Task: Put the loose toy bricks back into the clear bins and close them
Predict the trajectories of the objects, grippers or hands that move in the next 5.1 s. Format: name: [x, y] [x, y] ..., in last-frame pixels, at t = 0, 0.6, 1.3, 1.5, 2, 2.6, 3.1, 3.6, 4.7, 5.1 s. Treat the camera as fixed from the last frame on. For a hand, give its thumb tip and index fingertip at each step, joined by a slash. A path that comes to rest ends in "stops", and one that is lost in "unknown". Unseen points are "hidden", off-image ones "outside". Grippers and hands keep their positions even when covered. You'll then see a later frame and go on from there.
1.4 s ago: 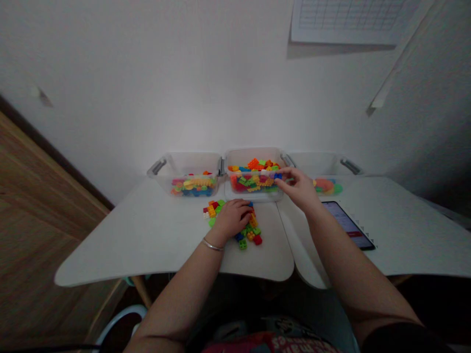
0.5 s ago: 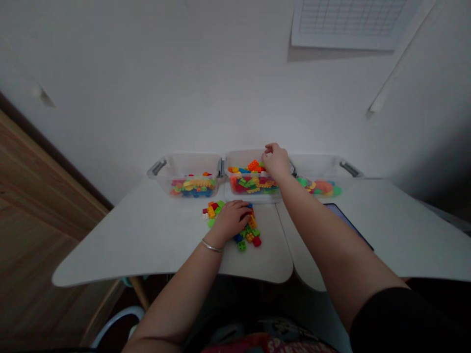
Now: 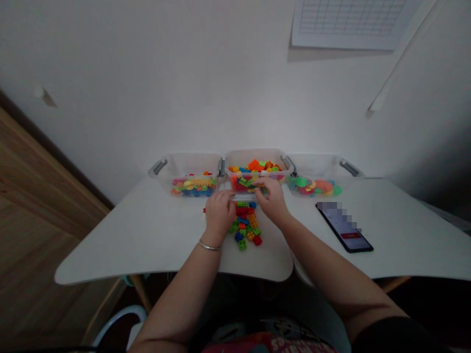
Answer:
pile of colorful toy bricks: [244, 224] [240, 215] [251, 214] [251, 213] [251, 213] [253, 212] stops
long lime green brick: hidden hidden hidden hidden hidden [252, 214] [251, 211] [254, 211] [249, 176] [248, 164]
left hand: [230, 202]/[235, 196] [225, 205]/[227, 200] [222, 198]/[231, 198] [224, 198]/[232, 199] [226, 198]/[234, 200] [248, 217]/[251, 209] [244, 211]/[245, 206] [230, 204]/[233, 199] stops
right hand: [257, 189]/[252, 186] [250, 231]/[241, 219] [240, 243]/[230, 232] [247, 234]/[242, 231] [253, 228]/[250, 220] [256, 220]/[256, 215] [257, 220]/[255, 213] [259, 217]/[259, 213] unknown

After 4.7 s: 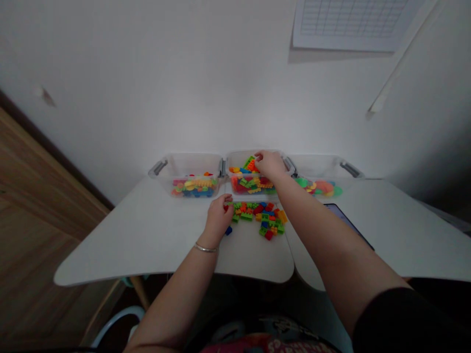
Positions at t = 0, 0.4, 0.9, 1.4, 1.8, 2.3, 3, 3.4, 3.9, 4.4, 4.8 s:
long lime green brick: [250, 176] [249, 165] hidden hidden hidden hidden hidden hidden hidden hidden hidden
lime green brick: hidden hidden hidden hidden [251, 216] [251, 211] [272, 153] [258, 157] [258, 164] [258, 164] hidden
left hand: [230, 205]/[231, 196] [230, 206]/[232, 198] [232, 206]/[236, 203] [239, 211]/[242, 209] [247, 217]/[247, 213] [246, 216]/[246, 210] [234, 207]/[238, 204] [232, 208]/[237, 205] [234, 208]/[239, 207] stops

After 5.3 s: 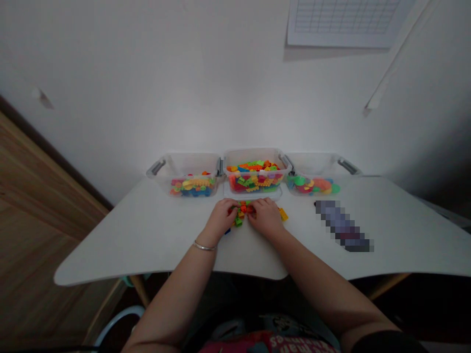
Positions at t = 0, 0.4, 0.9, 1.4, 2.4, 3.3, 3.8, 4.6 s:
small orange brick: [249, 209] [252, 208] [245, 209] [255, 192] [269, 159] hidden hidden hidden
left hand: [235, 209]/[241, 208] [235, 209]/[241, 209] [246, 213]/[247, 210] [239, 209]/[243, 208] [230, 209]/[233, 203] stops
right hand: [249, 213]/[249, 210] [252, 211]/[251, 210] [246, 213]/[241, 207] [256, 196]/[254, 191] [272, 160]/[271, 158] [245, 208]/[240, 202] [247, 211]/[246, 211] [246, 209]/[246, 205]

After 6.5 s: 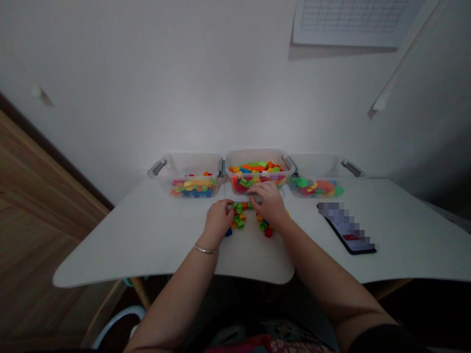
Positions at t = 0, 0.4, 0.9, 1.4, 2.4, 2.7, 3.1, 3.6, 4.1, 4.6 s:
small lime green brick: [250, 206] [250, 206] [251, 208] [249, 214] [260, 152] [255, 157] [254, 163] hidden hidden hidden
right hand: [251, 196]/[247, 192] [251, 212]/[249, 200] [250, 212]/[250, 207] [252, 217]/[249, 212] [260, 155]/[263, 151] [254, 157]/[257, 155] [255, 162]/[256, 158] [265, 166]/[260, 162] [250, 215]/[244, 203] [251, 215]/[244, 206]

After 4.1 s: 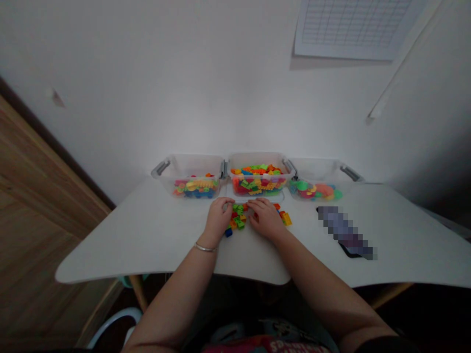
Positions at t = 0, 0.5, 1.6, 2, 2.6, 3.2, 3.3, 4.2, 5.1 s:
small orange brick: [249, 213] [249, 213] [263, 195] [274, 150] [270, 160] hidden hidden hidden hidden
right hand: [251, 215]/[245, 204] [252, 216]/[245, 207] [263, 199]/[263, 194] [272, 153]/[274, 150] [268, 162]/[268, 160] [267, 176]/[264, 170] [260, 199]/[257, 192] [255, 223]/[246, 215] [252, 224]/[247, 218]

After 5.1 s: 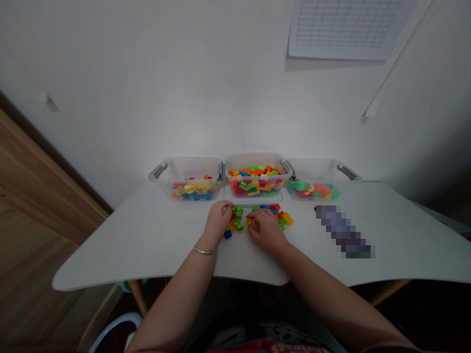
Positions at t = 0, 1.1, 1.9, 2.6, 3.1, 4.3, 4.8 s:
small yellow brick: [249, 222] [254, 163] hidden hidden hidden hidden hidden
small lime green brick: hidden hidden [240, 214] [240, 214] [242, 215] [261, 157] [263, 162]
right hand: [252, 225]/[246, 219] [256, 166]/[255, 161] [250, 182]/[248, 173] [245, 217]/[240, 213] [246, 219]/[244, 215] [263, 160]/[263, 156] [264, 162]/[264, 160]

